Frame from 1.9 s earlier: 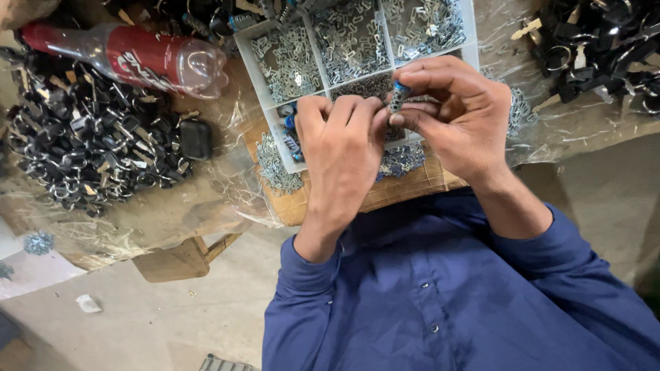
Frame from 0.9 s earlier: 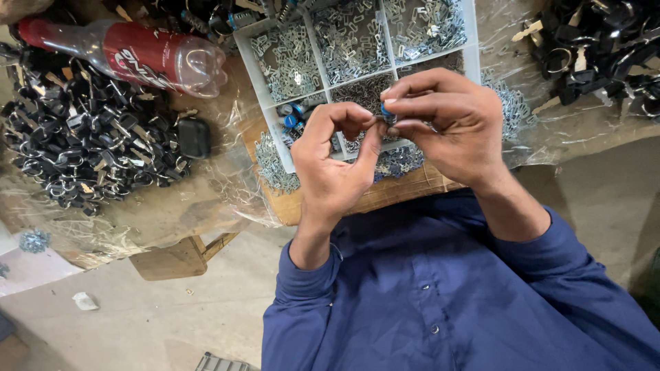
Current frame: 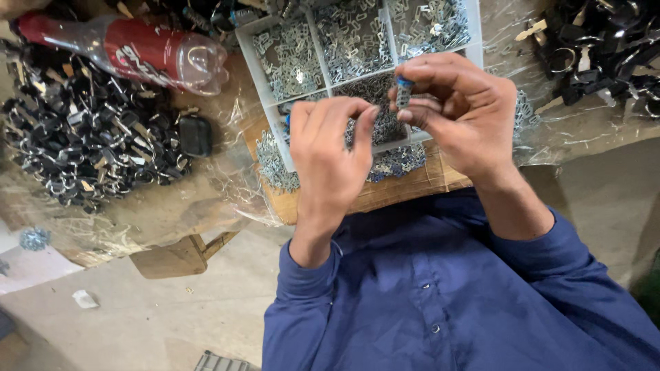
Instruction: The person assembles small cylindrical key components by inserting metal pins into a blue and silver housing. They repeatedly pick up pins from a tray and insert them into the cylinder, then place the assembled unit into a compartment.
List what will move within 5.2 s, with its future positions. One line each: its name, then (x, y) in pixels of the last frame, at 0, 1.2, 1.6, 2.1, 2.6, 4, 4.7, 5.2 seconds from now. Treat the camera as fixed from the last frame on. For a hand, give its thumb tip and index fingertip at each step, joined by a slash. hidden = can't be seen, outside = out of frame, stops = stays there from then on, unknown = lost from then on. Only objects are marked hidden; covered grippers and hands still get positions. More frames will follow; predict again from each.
blue and silver lock cylinder: (403, 93) (397, 92) (393, 103) (392, 112) (395, 99) (394, 103) (392, 108) (500, 142)
left hand: (375, 108)/(367, 105) (378, 110)/(373, 101) (378, 115)/(372, 111) (388, 122)/(381, 114) (386, 110)/(378, 105) (374, 110)/(372, 99) (376, 116)/(374, 106) (496, 89)/(498, 72)
right hand: (405, 104)/(404, 72) (398, 109)/(406, 83) (393, 114)/(401, 93) (395, 120)/(399, 108) (401, 106)/(406, 82) (396, 113)/(401, 91) (395, 114)/(399, 101) (499, 167)/(519, 130)

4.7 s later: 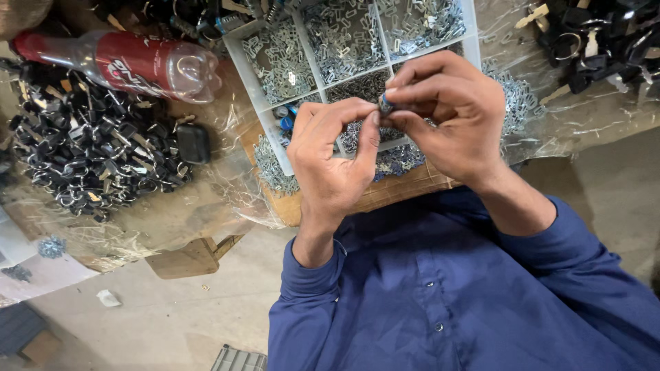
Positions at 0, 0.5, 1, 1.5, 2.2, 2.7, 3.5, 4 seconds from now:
blue and silver lock cylinder: (386, 104) (501, 137) (537, 208) (658, 206) (406, 237) (368, 243) (374, 229) (378, 236)
black-headed keys on a ring: hidden hidden hidden (561, 165) (522, 172) stops
left hand: (369, 114)/(365, 104) (493, 82)/(495, 65) (483, 56)/(500, 38) (527, 197)/(548, 182) (330, 234)/(327, 224) (319, 226)/(293, 208) (299, 225)/(293, 223) (302, 238)/(294, 230)
right hand: (390, 111)/(393, 97) (500, 163)/(520, 124) (533, 224)/(554, 199) (613, 206)/outside (409, 248)/(405, 222) (371, 253)/(365, 235) (378, 240)/(372, 220) (381, 249)/(376, 227)

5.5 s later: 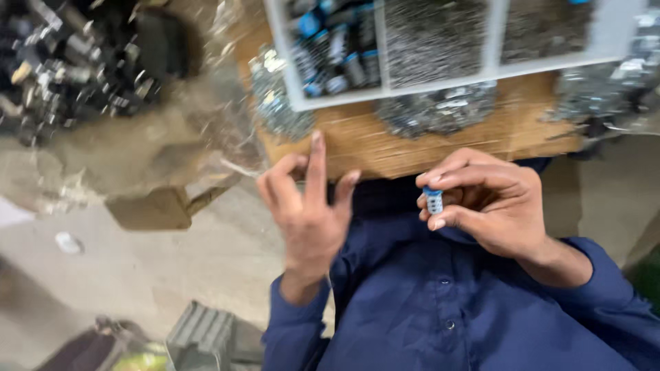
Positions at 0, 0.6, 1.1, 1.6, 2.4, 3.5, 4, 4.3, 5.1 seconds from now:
blue and silver lock cylinder: (434, 201) (469, 195) (501, 231) (539, 206) (478, 206) (564, 210) (565, 211) (567, 205) (578, 207)
left hand: (348, 173)/(319, 145) (438, 199)/(444, 198) (511, 214)/(526, 195) (466, 182)/(502, 164) (420, 186)/(422, 170) (528, 184)/(553, 159) (543, 167)/(562, 132) (548, 164)/(572, 139) (526, 175)/(555, 131)
right hand: (434, 210)/(431, 183) (469, 208)/(473, 180) (502, 240)/(515, 212) (531, 218)/(551, 188) (474, 217)/(479, 190) (550, 225)/(568, 193) (553, 224)/(575, 194) (554, 217)/(580, 186) (564, 218)/(591, 190)

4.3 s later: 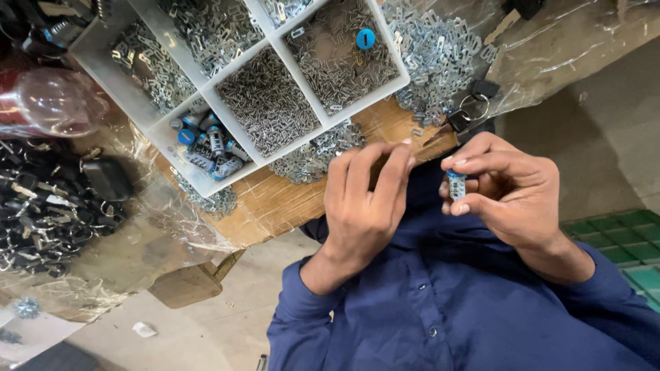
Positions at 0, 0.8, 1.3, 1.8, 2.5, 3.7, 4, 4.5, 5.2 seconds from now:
blue and silver lock cylinder: (457, 185) (464, 185) (460, 192) (433, 197) (422, 221) (413, 218) (406, 220) (580, 115) (331, 235)
black-headed keys on a ring: (472, 106) (472, 106) (472, 106) (472, 106) (472, 106) (472, 106) (472, 106) (470, 135) (277, 234)
left hand: (412, 162)/(409, 138) (402, 176)/(393, 137) (403, 189)/(396, 152) (355, 202)/(362, 186) (421, 220)/(409, 196) (410, 227)/(399, 214) (408, 235)/(390, 212) (439, 161)/(438, 149) (280, 267)/(266, 266)
right hand: (454, 199)/(458, 166) (459, 199)/(464, 167) (458, 202)/(462, 172) (432, 213)/(431, 180) (429, 237)/(416, 207) (421, 238)/(410, 204) (415, 234)/(403, 204) (587, 112)/(588, 106) (340, 230)/(333, 221)

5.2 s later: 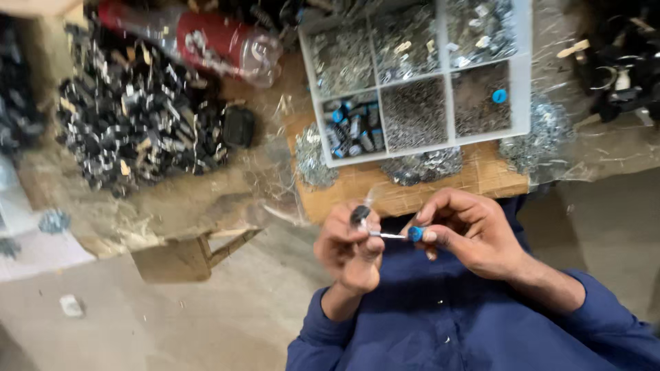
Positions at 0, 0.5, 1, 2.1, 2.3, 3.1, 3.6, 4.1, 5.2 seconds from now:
blue and silver lock cylinder: (417, 234) (444, 257) hidden hidden hidden hidden hidden hidden hidden
blue and silver lock cylinder: hidden hidden hidden (432, 84) (432, 91) (420, 95) (422, 90) (421, 92) (418, 100)
black-headed keys on a ring: (363, 218) (435, 244) hidden hidden hidden hidden hidden hidden hidden
left hand: (382, 238)/(368, 234) (422, 272)/(429, 267) (313, 86)/(299, 96) (403, 117)/(398, 100) (407, 104)/(408, 85) (407, 105)/(403, 92) (401, 105)/(402, 88) (402, 112)/(396, 102) (412, 102)/(406, 95)
right hand: (426, 232)/(424, 222) (444, 250)/(453, 233) unknown

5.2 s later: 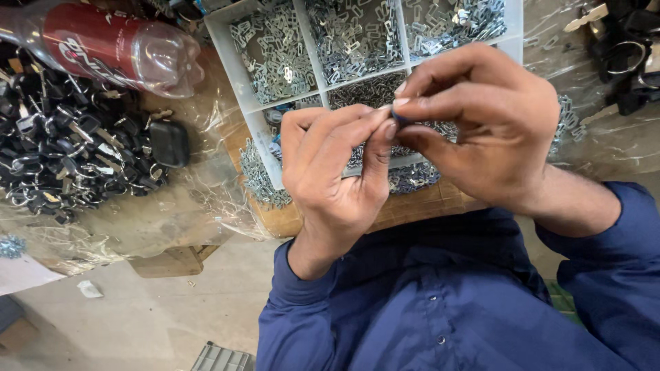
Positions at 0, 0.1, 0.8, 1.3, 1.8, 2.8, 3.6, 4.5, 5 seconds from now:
blue and silver lock cylinder: (398, 116) (399, 118) (409, 104) (404, 125) (409, 97) (407, 119) (407, 104) (407, 109) (407, 110)
left hand: (390, 121)/(380, 114) (387, 123)/(380, 111) (383, 120)/(373, 118) (394, 123)/(383, 122) (378, 125)/(372, 120) (381, 129)/(364, 131) (383, 124)/(377, 114) (383, 124)/(373, 109) (375, 123)/(354, 105)
right hand: (393, 129)/(404, 104) (397, 127)/(404, 101) (409, 119)/(419, 79) (400, 137)/(419, 106) (405, 116)/(417, 73) (402, 134)/(422, 105) (407, 117)/(418, 81) (403, 123)/(423, 89) (405, 125)/(425, 91)

